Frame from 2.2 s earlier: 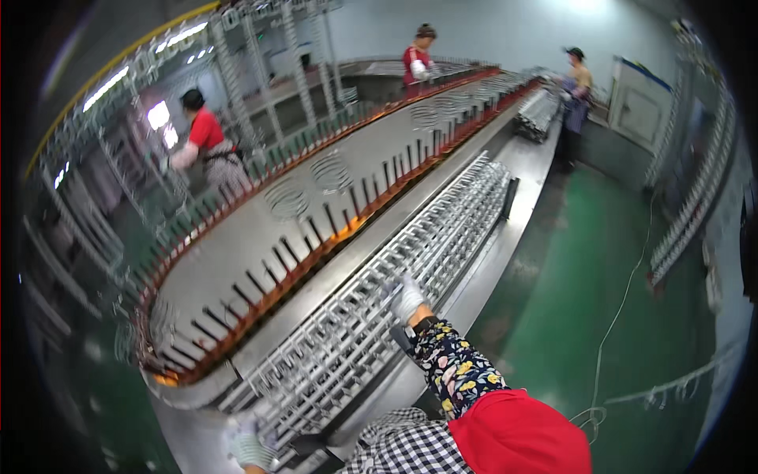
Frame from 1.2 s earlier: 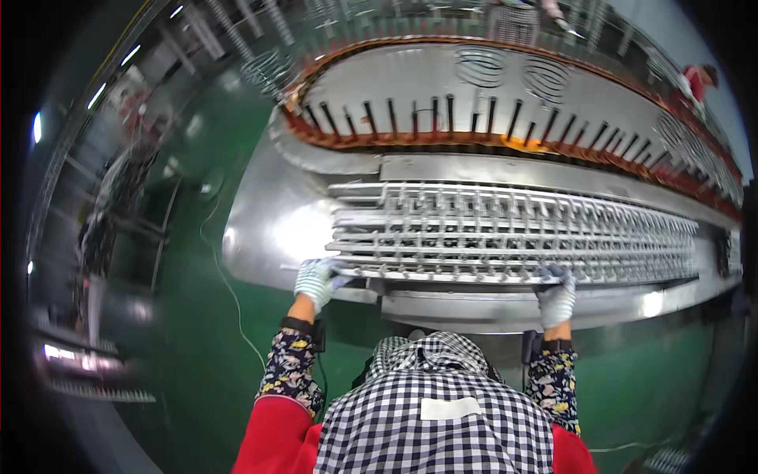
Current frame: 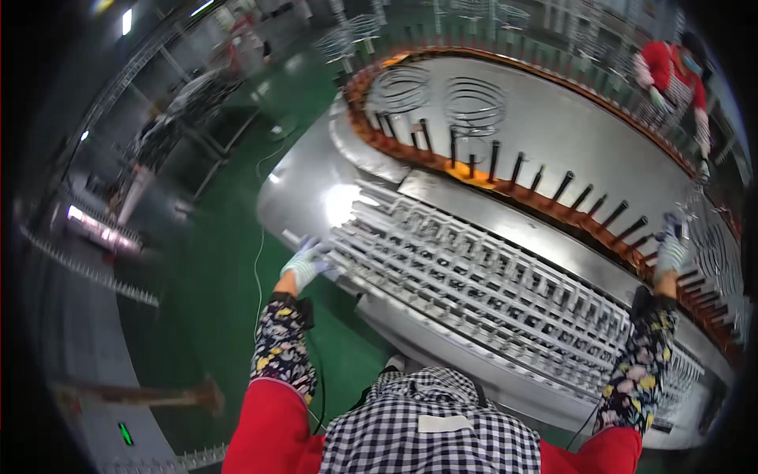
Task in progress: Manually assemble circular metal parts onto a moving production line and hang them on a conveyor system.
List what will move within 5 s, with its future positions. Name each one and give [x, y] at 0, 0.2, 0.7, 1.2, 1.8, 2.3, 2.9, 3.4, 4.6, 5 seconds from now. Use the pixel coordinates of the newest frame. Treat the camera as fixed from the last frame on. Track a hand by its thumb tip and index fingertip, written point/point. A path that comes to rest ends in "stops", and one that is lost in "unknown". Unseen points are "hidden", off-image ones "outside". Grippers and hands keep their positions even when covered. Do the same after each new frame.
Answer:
long metal hanging rack: [456, 322] [445, 319] [503, 334] [512, 337] [523, 357] [481, 339] [511, 340] [530, 340] [606, 374] [562, 359]
spiral wire ring holder: [703, 231] [640, 243] [364, 239] [336, 250] [336, 257] [337, 237] [365, 244] [333, 254] [413, 287] [413, 287]
spiral wire ring holder: hidden hidden hidden [725, 270] [725, 270] [711, 244] [468, 281] [434, 294] stops
spiral wire ring holder: hidden hidden hidden [735, 282] [735, 282] [735, 282] [735, 282] [735, 282] [712, 249] [682, 319]
left hand: [328, 268]/[327, 251] [324, 273]/[323, 258] [341, 266]/[346, 246] [335, 280]/[330, 264] [355, 276]/[347, 267] [367, 275]/[356, 263] [382, 267]/[374, 256] [384, 278]/[370, 259] [699, 271]/[694, 263] [649, 342]/[652, 329]
right hand: [664, 232]/[663, 224] [578, 260]/[571, 261] [365, 262]/[375, 251] [360, 316]/[370, 291] [662, 270]/[657, 270] [685, 246]/[682, 243] [450, 310]/[453, 288] [471, 367]/[476, 347] [658, 381]/[663, 377] [665, 376]/[667, 370]

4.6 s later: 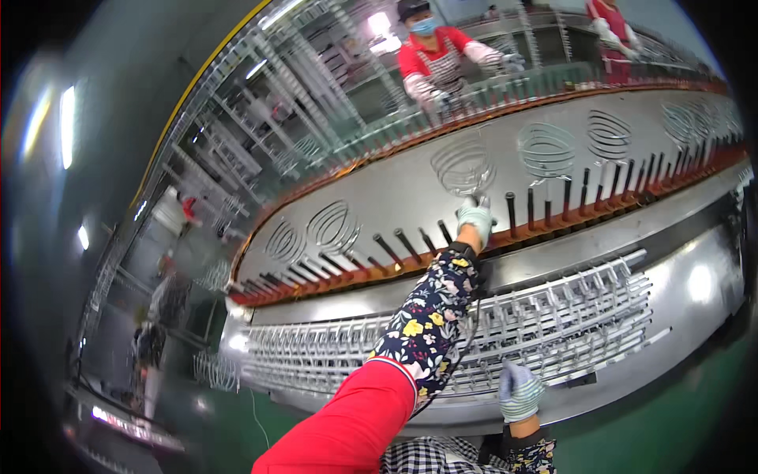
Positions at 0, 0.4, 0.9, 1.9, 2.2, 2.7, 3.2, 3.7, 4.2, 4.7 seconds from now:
long metal hanging rack: [426, 389] [408, 384] [436, 355] [445, 368] [435, 376] [428, 395] [424, 367] [465, 358] [434, 373] [434, 373]
spiral wire ring holder: [462, 166] [367, 301] [277, 367] [339, 367] stops
spiral wire ring holder: [679, 122] [679, 122] [679, 122] [679, 122] [568, 156] [484, 260] [325, 358] hidden hidden hidden
spiral wire ring holder: hidden hidden hidden hidden hidden hidden [667, 146] [667, 146] [667, 146] [642, 128]
left hand: [491, 198]/[482, 198] [398, 343]/[400, 327] [306, 383]/[308, 380] [534, 287]/[527, 267] [577, 196]/[566, 198] [534, 297]/[532, 285] [374, 370]/[368, 368] [373, 375]/[373, 373] [415, 416]/[396, 404] outside
right hand: [503, 371]/[504, 365] [537, 354]/[537, 343] [541, 347]/[547, 337] [584, 340]/[589, 338] [581, 347]/[586, 342] [594, 334]/[594, 328] [610, 324]/[610, 318] [601, 328]/[604, 325] [628, 228]/[624, 221] [622, 144]/[617, 138]

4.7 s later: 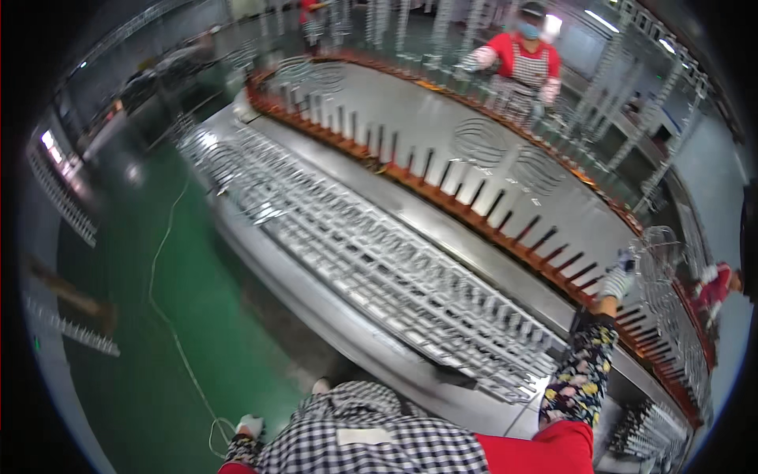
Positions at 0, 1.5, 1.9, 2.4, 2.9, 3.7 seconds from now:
long metal hanging rack: [326, 273] [364, 285] [335, 293] [321, 295] [362, 282] [369, 272]
spiral wire ring holder: hidden [680, 333] [680, 333] [666, 323] [460, 315] [107, 332]
left hand: [261, 423]/[261, 423] [335, 262]/[333, 249] [340, 267]/[338, 260] [339, 267]/[338, 268] [372, 292]/[361, 289] [355, 275]/[351, 259]
right hand: [622, 261]/[623, 254] [564, 371]/[565, 366] [630, 352]/[635, 349] [637, 338]/[632, 338] [424, 341]/[431, 337] [543, 392]/[545, 381]

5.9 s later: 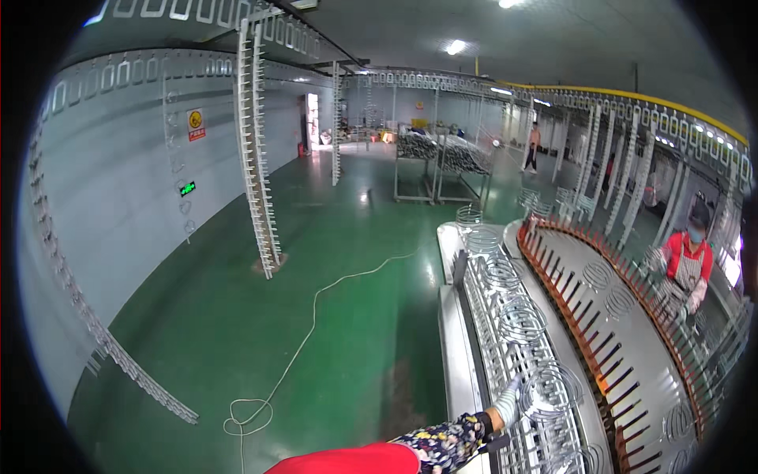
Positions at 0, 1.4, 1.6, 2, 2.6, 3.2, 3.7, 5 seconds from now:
long metal hanging rack: [512, 367] [185, 220] [180, 223] hidden hidden hidden hidden hidden
long metal hanging rack: hidden hidden hidden hidden [476, 304] [470, 283] [470, 286] [464, 265]
left hand: [514, 372]/[527, 380] [228, 253]/[224, 252] [211, 259]/[204, 256] [210, 265]/[199, 262] [376, 227]/[377, 226] [450, 233]/[453, 232] [451, 237]/[455, 235] [455, 229]/[461, 230]
right hand: outside [289, 350]/[291, 353] [315, 342]/[316, 342] [429, 316]/[435, 317] [467, 317]/[483, 319] [467, 321]/[479, 323] [452, 309]/[456, 317] [479, 312]/[481, 310]

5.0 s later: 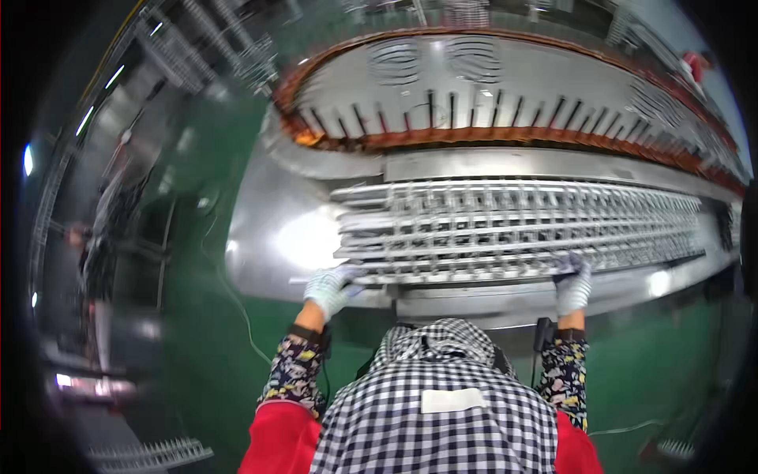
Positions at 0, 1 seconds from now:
long metal hanging rack: [486, 275] [549, 265]
left hand: [358, 288]/[354, 273] [340, 292]/[330, 285]
right hand: [580, 254]/[568, 252] [614, 155]/[612, 162]

